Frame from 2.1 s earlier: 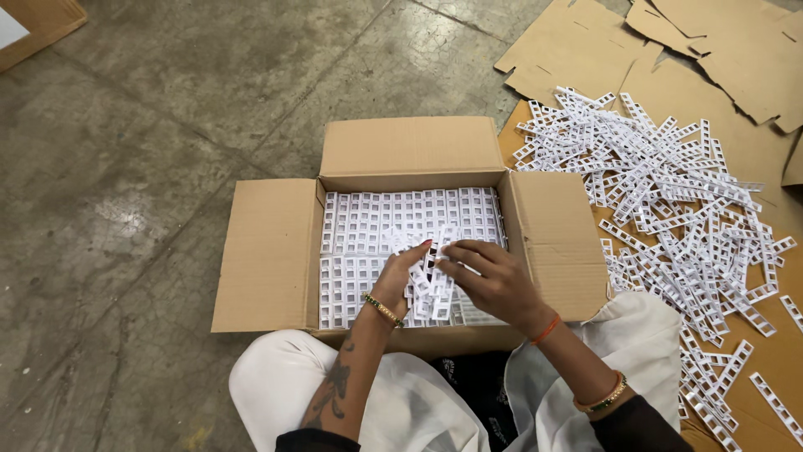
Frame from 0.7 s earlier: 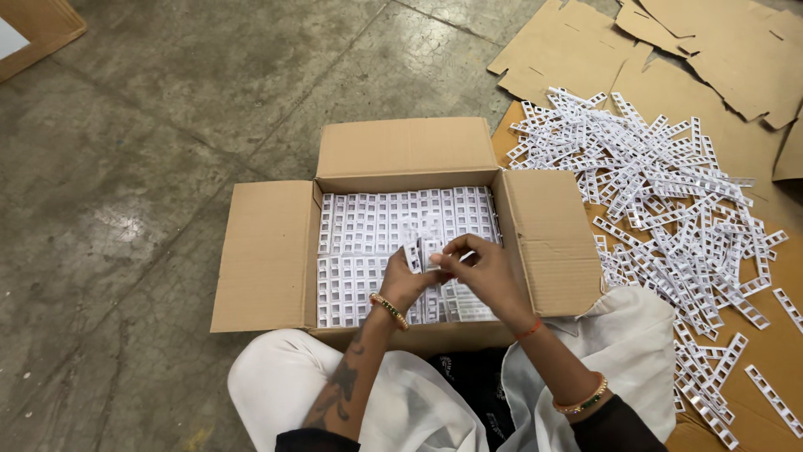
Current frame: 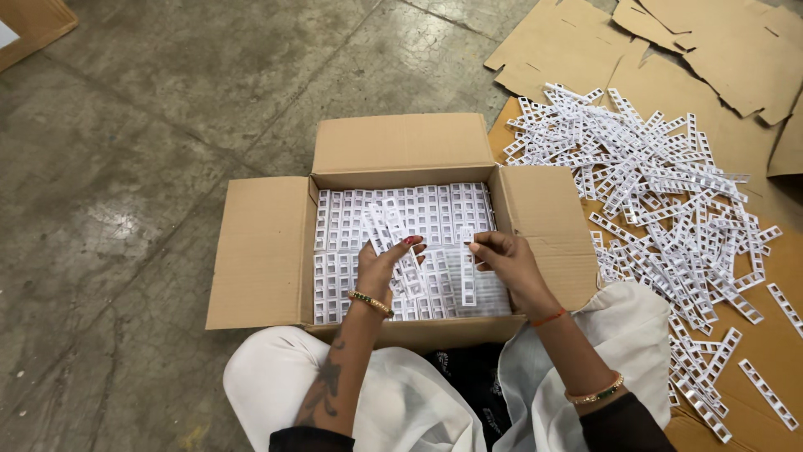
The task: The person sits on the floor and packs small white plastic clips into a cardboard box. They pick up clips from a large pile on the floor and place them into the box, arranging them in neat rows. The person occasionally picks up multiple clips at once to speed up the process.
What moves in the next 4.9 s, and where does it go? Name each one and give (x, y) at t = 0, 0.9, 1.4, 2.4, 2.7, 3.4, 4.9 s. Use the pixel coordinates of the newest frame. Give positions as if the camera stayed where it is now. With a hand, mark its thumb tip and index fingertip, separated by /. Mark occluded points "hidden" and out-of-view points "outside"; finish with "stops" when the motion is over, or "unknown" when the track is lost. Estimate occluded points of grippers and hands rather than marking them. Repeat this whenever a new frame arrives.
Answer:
bunch of white plastic clips: (395, 249) (399, 251) (415, 253) (429, 265) (428, 265) (390, 248) (401, 260)
white plastic clip strip: (468, 266) (458, 282) (458, 287) hidden hidden hidden hidden
white plastic clip strip: hidden hidden hidden (458, 251) (465, 252) (478, 276) hidden
left hand: (412, 244)/(409, 235) (410, 242)/(410, 235) (430, 252)/(425, 243) (446, 269)/(443, 256) (437, 264)/(433, 253) (406, 240)/(400, 232) (420, 246)/(417, 242)
right hand: (472, 246)/(469, 245) (461, 263)/(462, 264) (453, 247)/(452, 246) (457, 230)/(460, 229) (465, 240)/(465, 222) (484, 278)/(478, 260) (485, 253)/(485, 248)

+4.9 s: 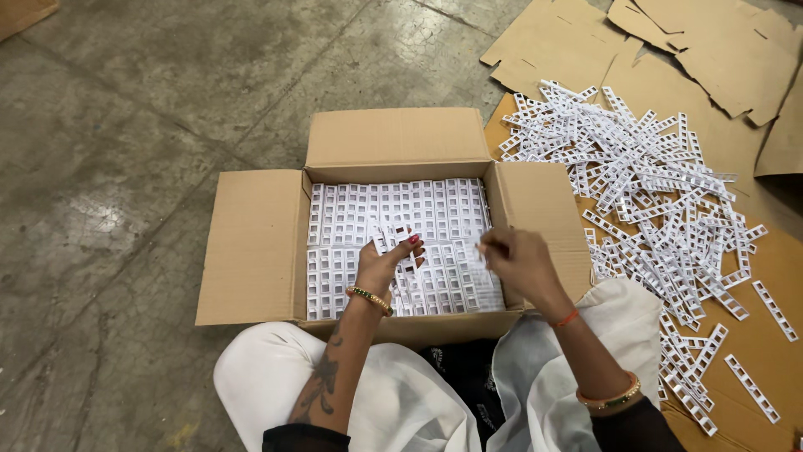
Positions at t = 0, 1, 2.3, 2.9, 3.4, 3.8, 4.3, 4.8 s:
bunch of white plastic clips: (397, 255) (403, 256) (417, 251) (420, 250) (394, 246) stops
white plastic clip strip: hidden hidden (443, 258) (443, 257) (488, 271) (487, 272) (486, 272) (493, 275)
left hand: (416, 241)/(412, 237) (411, 240)/(415, 236) (434, 259)/(426, 245) (443, 261)/(435, 251) (416, 242)/(410, 234) (412, 237)/(410, 235) (407, 234)/(408, 232) (404, 235)/(404, 232)
right hand: (481, 248)/(481, 243) (467, 261)/(466, 255) (447, 263)/(447, 240) (445, 245)/(448, 243) (486, 257)/(491, 262) (488, 261)/(491, 263) (490, 262)/(493, 265) (495, 259)/(497, 263)

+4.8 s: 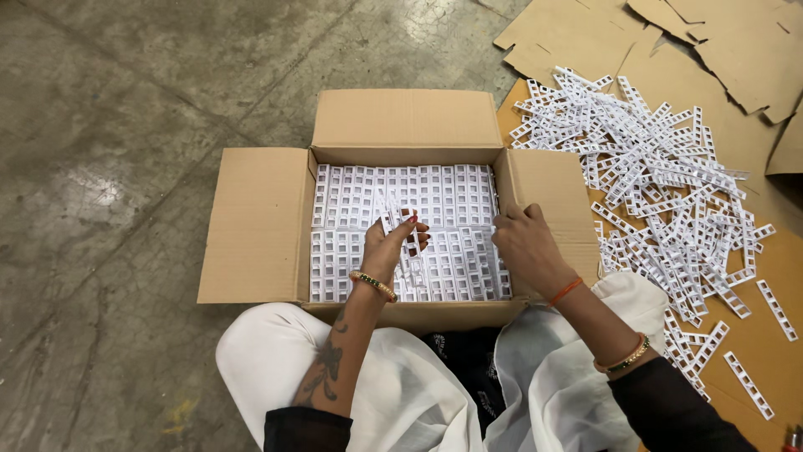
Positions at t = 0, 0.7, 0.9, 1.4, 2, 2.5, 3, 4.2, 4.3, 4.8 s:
right hand: (504, 248)/(506, 252) (498, 249)/(499, 251) (487, 256)/(490, 257) (485, 254)/(493, 256) (492, 253)/(498, 255) (491, 254)/(497, 256) (472, 251)/(476, 252) (463, 258)/(465, 256) stops

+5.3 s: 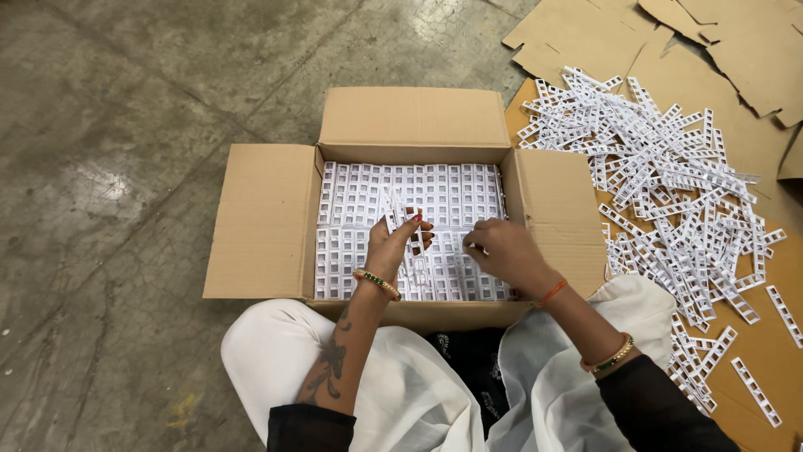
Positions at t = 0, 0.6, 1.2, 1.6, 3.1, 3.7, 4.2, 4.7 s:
bunch of white plastic clips: (403, 226) (401, 226) (401, 226) (401, 226) (299, 203) (245, 219) (248, 218) (256, 217)
left hand: (417, 219)/(417, 214) (416, 219)/(417, 215) (416, 218)/(417, 214) (415, 217)/(417, 213) (307, 186)/(312, 175) (244, 194)/(246, 188) (247, 193)/(248, 188) (255, 193)/(258, 186)
right hand: (467, 249)/(468, 247) (459, 251)/(458, 250) (452, 258)/(453, 256) (458, 257)/(463, 257) (439, 259)/(441, 254) (444, 256)/(451, 257) stops

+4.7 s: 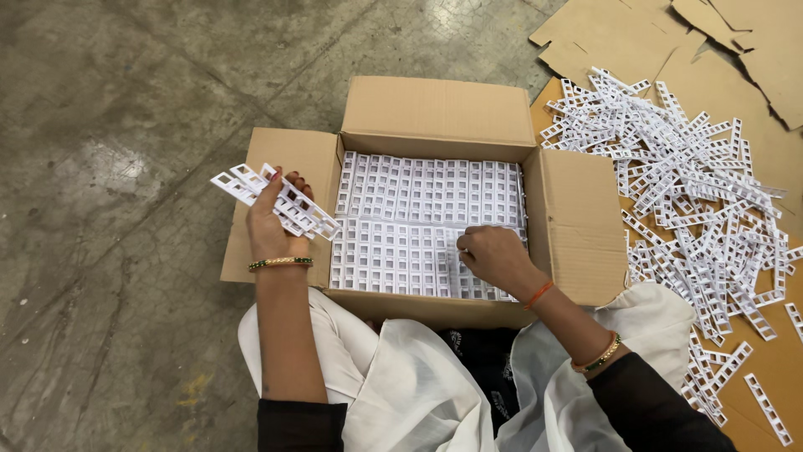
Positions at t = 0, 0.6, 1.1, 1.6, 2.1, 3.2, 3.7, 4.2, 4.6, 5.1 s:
bunch of white plastic clips: (276, 202) (290, 199) (300, 198) (298, 199) (298, 200) (378, 201) (419, 215) (368, 202) (371, 202) (420, 216)
white plastic clip strip: hidden hidden hidden hidden hidden hidden (453, 226) (461, 244) (456, 245) (451, 246)
left hand: (277, 178)/(280, 171) (292, 176)/(297, 170) (303, 175)/(307, 168) (302, 175)/(306, 168) (302, 176)/(306, 169) (396, 202)/(392, 189) (444, 231)/(438, 220) (394, 191)/(389, 189) (398, 191)/(391, 189) (432, 224)/(425, 219)
right hand: (464, 254)/(468, 255) (464, 254)/(469, 255) (449, 261)/(449, 257) (442, 263)/(449, 265) (440, 263)/(447, 266) (470, 213)/(467, 207) (456, 213)/(451, 209) (458, 217)/(454, 211) (454, 223)/(448, 214) (452, 227)/(447, 216)

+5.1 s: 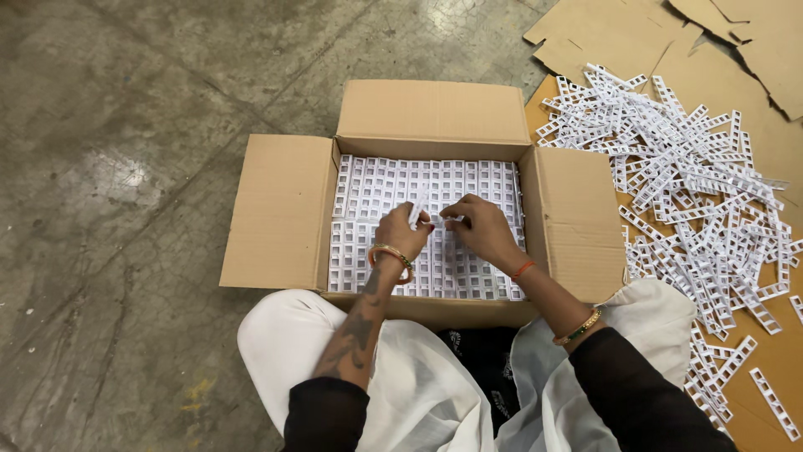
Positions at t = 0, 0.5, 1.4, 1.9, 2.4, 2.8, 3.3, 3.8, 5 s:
bunch of white plastic clips: (417, 216) (434, 223) (439, 224) (400, 195) (387, 188) (385, 187) (387, 189) (391, 190) (369, 189)
white plastic clip strip: (448, 245) (449, 248) (447, 253) (436, 257) stops
left hand: (428, 223)/(421, 219) (433, 237)/(429, 233) (432, 237)/(430, 228) (412, 203)/(410, 204) (403, 197)/(401, 198) (403, 197)/(400, 199) (407, 200)/(403, 202) (409, 201)/(405, 205) (393, 181)/(394, 182)
right hand: (448, 226)/(443, 216) (458, 232)/(451, 226) (453, 241)/(445, 235) (437, 243)/(434, 239) (436, 242)/(441, 245) (432, 241)/(435, 242) (447, 230)/(445, 228) (446, 241)/(450, 241) (477, 246)/(474, 242)

